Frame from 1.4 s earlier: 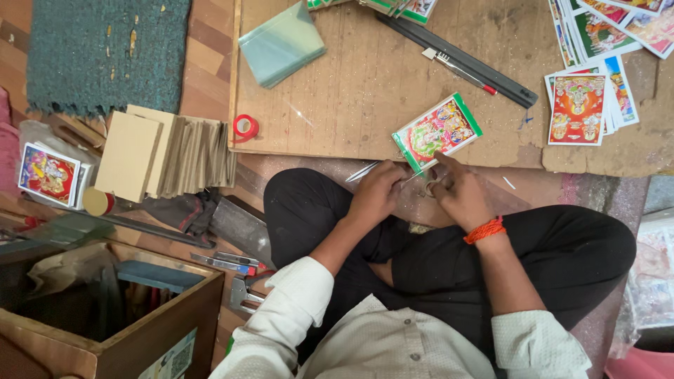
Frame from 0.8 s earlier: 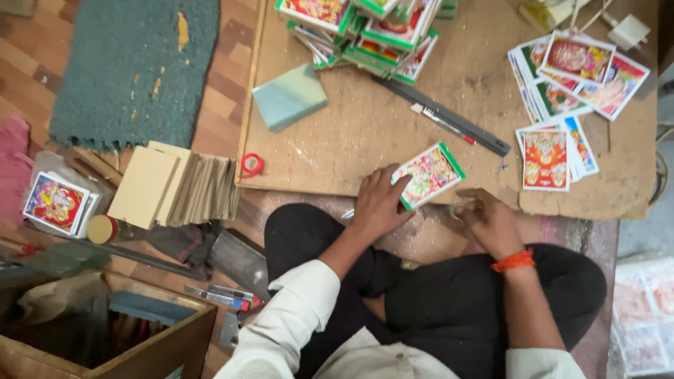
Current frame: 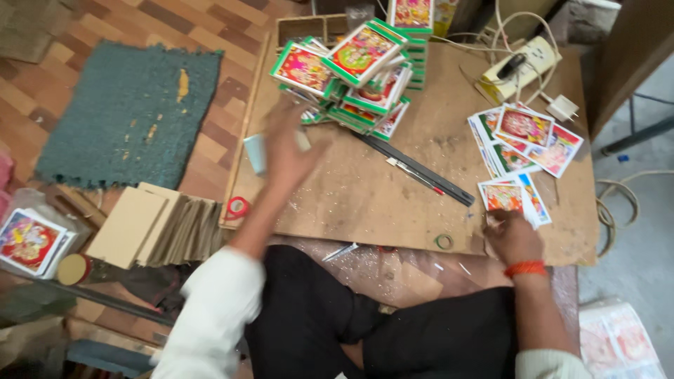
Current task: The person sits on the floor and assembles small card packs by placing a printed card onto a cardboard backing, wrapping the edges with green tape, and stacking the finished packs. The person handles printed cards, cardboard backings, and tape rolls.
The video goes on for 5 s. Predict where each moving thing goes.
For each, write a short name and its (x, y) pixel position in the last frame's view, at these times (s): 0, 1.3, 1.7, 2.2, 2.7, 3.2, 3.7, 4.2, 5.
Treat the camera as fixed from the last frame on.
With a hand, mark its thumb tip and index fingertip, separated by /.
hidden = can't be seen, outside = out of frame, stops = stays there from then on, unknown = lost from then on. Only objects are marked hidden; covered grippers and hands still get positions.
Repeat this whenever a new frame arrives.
red printed deity card: (504, 201) (524, 194) (495, 185) (391, 222) stops
tan cardboard backing: (126, 226) (357, 195) (397, 213) (389, 217) stops
left hand: (326, 142)/(307, 106) (348, 189)/(366, 182) (406, 242)/(395, 196) (368, 233)/(361, 208) stops
right hand: (486, 225)/(490, 214) (532, 214)/(546, 211) (511, 210)/(525, 202) (411, 206)/(415, 188) (430, 202)/(431, 200) (427, 219)/(431, 216) stops

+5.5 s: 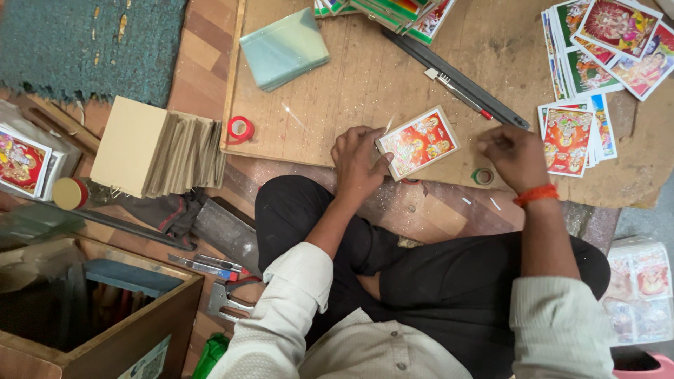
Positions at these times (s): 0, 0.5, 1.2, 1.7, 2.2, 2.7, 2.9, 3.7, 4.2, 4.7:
green tape roll: (483, 177) (450, 180) (417, 199) (411, 204) (413, 207) (412, 206) (411, 205) (410, 204) (415, 205) (415, 206)
left hand: (390, 157)/(384, 131) (403, 206)/(406, 187) (405, 200)/(405, 197) (379, 138)/(374, 137) (379, 143)/(376, 141) (380, 143)/(376, 142) (381, 143)/(375, 129) (378, 131)/(373, 111) (391, 123)/(391, 120) (382, 116)/(382, 117)
right hand: (484, 147)/(486, 139) (454, 179)/(456, 169) (418, 199)/(427, 195) (405, 203)/(407, 196) (408, 205)/(404, 185) (407, 205)/(402, 183) (407, 205)/(402, 183) (406, 205)/(402, 183) (410, 206)/(406, 185) (407, 208)/(411, 175)

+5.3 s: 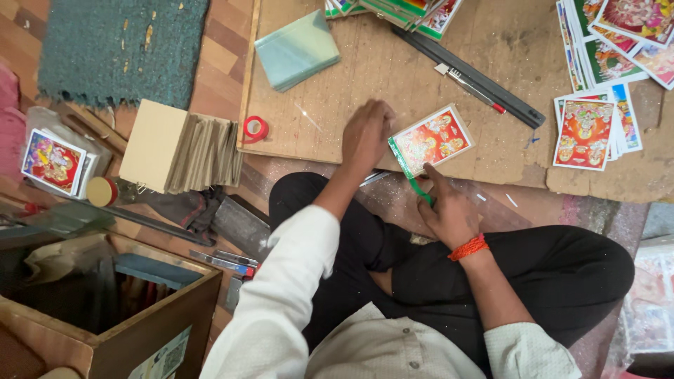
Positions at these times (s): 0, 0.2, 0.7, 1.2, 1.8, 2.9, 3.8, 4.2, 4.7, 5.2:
red printed deity card: (431, 140) (431, 140) (431, 140) (435, 147) (422, 158) (451, 156) stops
tan cardboard backing: (431, 140) (431, 140) (431, 140) (435, 147) (422, 158) (450, 155) (450, 155) hidden hidden hidden
green tape roll: (429, 199) (431, 195) (432, 192) (396, 212) (474, 188) (442, 208) (449, 208) (433, 211) (430, 211) (428, 206)
left hand: (388, 121)/(388, 117) (400, 174)/(402, 169) (399, 186)/(401, 178) (432, 131)/(453, 117) (404, 155)/(384, 128) (420, 175)/(422, 176) (435, 202)/(435, 196) (410, 148)/(407, 146) (410, 151)/(407, 147) (409, 151)/(407, 123)
right hand: (420, 202)/(428, 165) (423, 196)/(427, 165) (437, 188)/(428, 165) (400, 211)/(394, 184) (480, 186)/(473, 175) (441, 211)/(446, 202) (448, 210)/(465, 207) (424, 212)/(428, 203) (424, 215)/(426, 195) (430, 218)/(426, 202)

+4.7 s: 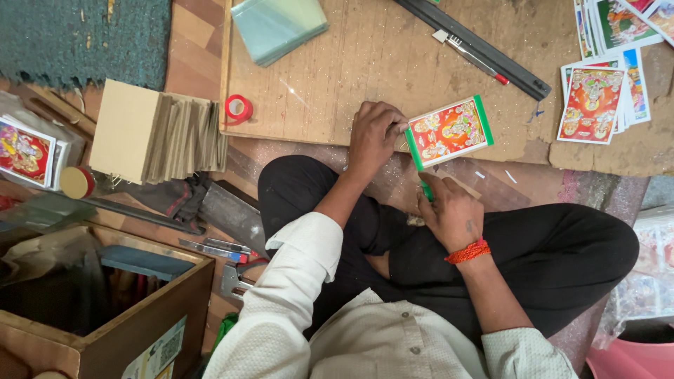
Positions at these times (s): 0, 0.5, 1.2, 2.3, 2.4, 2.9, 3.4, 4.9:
red printed deity card: (449, 133) (449, 133) (449, 133) (453, 128) (452, 129) (452, 130) (450, 129) (442, 115)
green tape roll: (428, 192) (425, 185) (421, 176) (421, 176) hidden hidden hidden (416, 159)
left hand: (405, 127)/(402, 124) (404, 127)/(402, 98) (410, 162)/(407, 130) (410, 118)/(407, 114) (409, 119)/(407, 111) (419, 127)/(413, 118) (417, 133)/(408, 115) (370, 91)/(365, 86)
right hand: (420, 195)/(422, 174) (426, 197)/(422, 181) (432, 167)/(470, 113) (444, 157)/(427, 130) (449, 156)/(428, 132) (445, 153)/(433, 129) (442, 153)/(430, 131) (404, 153)/(450, 119)

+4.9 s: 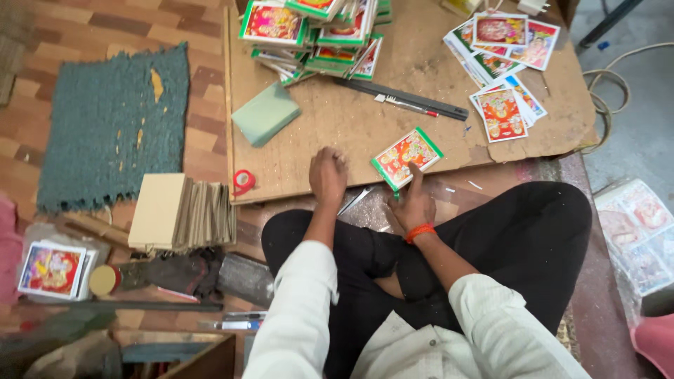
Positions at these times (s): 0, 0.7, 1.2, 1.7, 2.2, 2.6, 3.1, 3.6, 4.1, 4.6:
red printed deity card: (406, 159) (416, 153) (417, 154) (414, 156) (350, 60) outside stops
green tape roll: (397, 197) (412, 196) (417, 201) (426, 182) (436, 158) (448, 155) (450, 151) stops
tan cardboard backing: (157, 211) (157, 211) (157, 211) (157, 211) (157, 211) (157, 211) (162, 195) (240, 163) (398, 152) (395, 154)
red printed deity card: (501, 114) (501, 114) (501, 114) (501, 114) (501, 114) (501, 114) (501, 114) (499, 115) (514, 99) (490, 86)
left hand: (344, 154)/(340, 151) (401, 189)/(405, 182) (391, 190)/(395, 183) (404, 175)/(407, 159) (355, 106)/(328, 75) (326, 29)/(294, 9) (192, 195)/(152, 189) (258, 187)/(223, 165) (402, 185)/(387, 147) (388, 194)/(377, 157)
right hand: (387, 198)/(414, 161) (416, 205)/(425, 153) (431, 201)/(422, 154) (446, 195)/(422, 165) (429, 166)/(421, 131) (425, 162)/(424, 141) (437, 165)/(428, 141) (493, 122)/(520, 91) (524, 111)/(539, 83) (505, 106)/(511, 100)

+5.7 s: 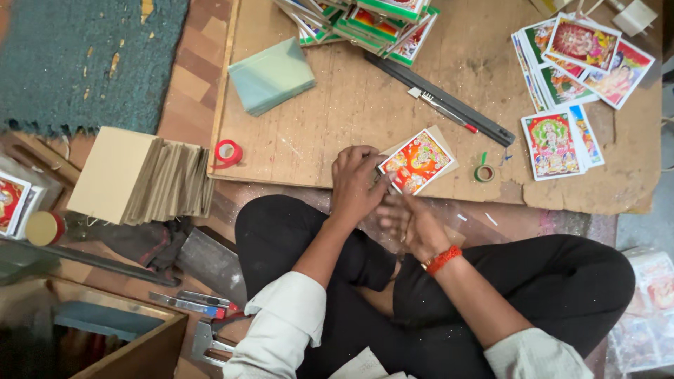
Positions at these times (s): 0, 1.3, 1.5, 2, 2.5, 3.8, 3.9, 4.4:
left hand: (392, 177)/(383, 159) (380, 172)/(381, 158) stops
right hand: (406, 195)/(388, 200) (452, 182)/(458, 163) (452, 183)/(454, 169) (452, 180)/(455, 171) (452, 179)/(453, 173) (501, 172)/(510, 163) (502, 179)/(517, 168) (475, 186)/(494, 169)

